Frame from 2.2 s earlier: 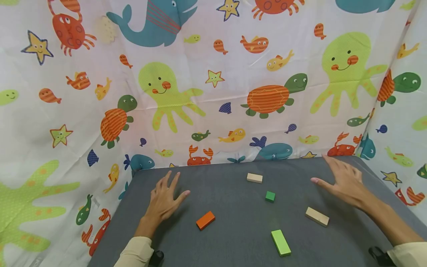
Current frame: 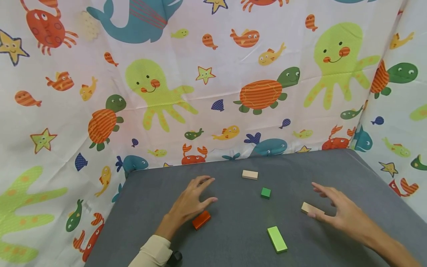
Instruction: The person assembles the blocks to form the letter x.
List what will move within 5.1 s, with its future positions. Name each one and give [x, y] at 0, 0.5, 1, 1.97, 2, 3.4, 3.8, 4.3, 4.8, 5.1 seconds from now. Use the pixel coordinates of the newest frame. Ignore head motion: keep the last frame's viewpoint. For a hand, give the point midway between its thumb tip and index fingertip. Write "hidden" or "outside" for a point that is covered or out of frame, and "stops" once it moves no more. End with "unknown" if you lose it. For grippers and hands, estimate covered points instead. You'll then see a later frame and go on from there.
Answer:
left hand: [217, 188] [227, 191] [232, 193] [243, 194] [244, 194] [256, 195] [259, 195] [265, 194] [268, 194] [269, 193]
right hand: [308, 197] [310, 206] [309, 210] [312, 212] [312, 212] [314, 215] stops

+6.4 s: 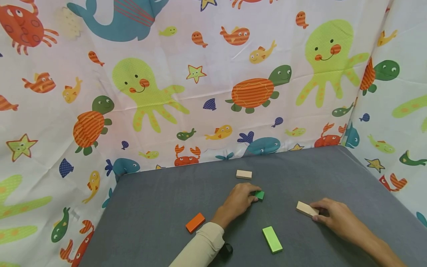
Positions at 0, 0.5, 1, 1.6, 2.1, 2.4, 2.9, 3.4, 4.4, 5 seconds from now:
small dark green cube: [260, 195] [260, 197] [260, 197] [258, 199] [257, 199] [257, 200] [259, 200] [260, 202] [262, 204] [264, 205]
plain wooden block: [308, 210] [308, 210] [307, 209] [304, 208] [300, 207] [297, 206] [292, 206] [285, 208] [280, 211] [279, 213]
left hand: [261, 194] [260, 195] [259, 195] [258, 197] [257, 197] [258, 197] [259, 198] [260, 200] [262, 202] [264, 203]
right hand: [311, 212] [311, 212] [310, 211] [308, 210] [304, 210] [301, 210] [295, 210] [289, 211] [284, 213] [283, 215]

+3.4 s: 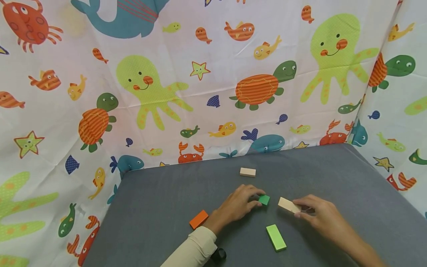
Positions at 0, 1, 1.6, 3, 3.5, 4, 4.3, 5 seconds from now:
small dark green cube: [264, 200] [266, 202] [268, 204] [269, 207] stops
plain wooden block: [290, 206] [284, 210] [284, 211] [283, 213] stops
left hand: [264, 198] [266, 200] [268, 201] [270, 204] [270, 206] [271, 207] stops
right hand: [294, 210] [288, 212] [288, 213] [287, 215] [286, 217] [286, 218] [286, 218] [287, 214]

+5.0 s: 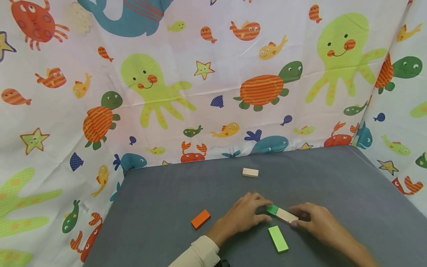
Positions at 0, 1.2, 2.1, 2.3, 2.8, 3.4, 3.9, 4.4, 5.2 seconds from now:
lime green block: [278, 239] [278, 239] [278, 239] [279, 239] [279, 239] [278, 239] [276, 239] [276, 238] [270, 232]
left hand: [273, 211] [282, 232] [278, 238] [280, 239] [279, 238] [281, 238] [280, 238] [276, 240] [271, 235]
right hand: [290, 215] [285, 207] [279, 204] [278, 204] [276, 207] [275, 208] stops

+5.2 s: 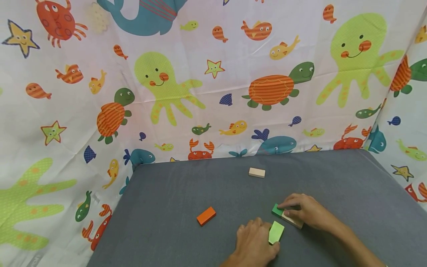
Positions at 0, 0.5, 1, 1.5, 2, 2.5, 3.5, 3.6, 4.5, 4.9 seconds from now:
lime green block: [275, 233] [270, 228] [269, 229] [269, 226] [268, 225] [269, 224] [271, 222] stops
left hand: [277, 236] [271, 229] [271, 230] [271, 228] [270, 227] [271, 227] [272, 226] stops

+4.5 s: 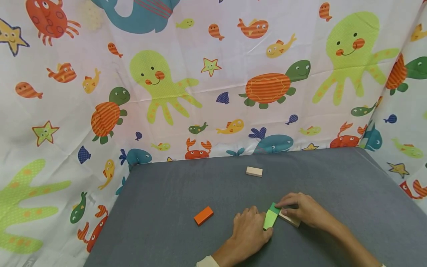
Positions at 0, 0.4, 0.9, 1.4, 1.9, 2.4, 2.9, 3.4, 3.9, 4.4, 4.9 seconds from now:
left hand: [269, 222] [269, 222] [273, 216] [284, 219] [289, 224] [288, 225] stops
right hand: [278, 209] [277, 209] [277, 209] [278, 207] [278, 205] [278, 205] [278, 199] [276, 187] [273, 173] [267, 165] [261, 165]

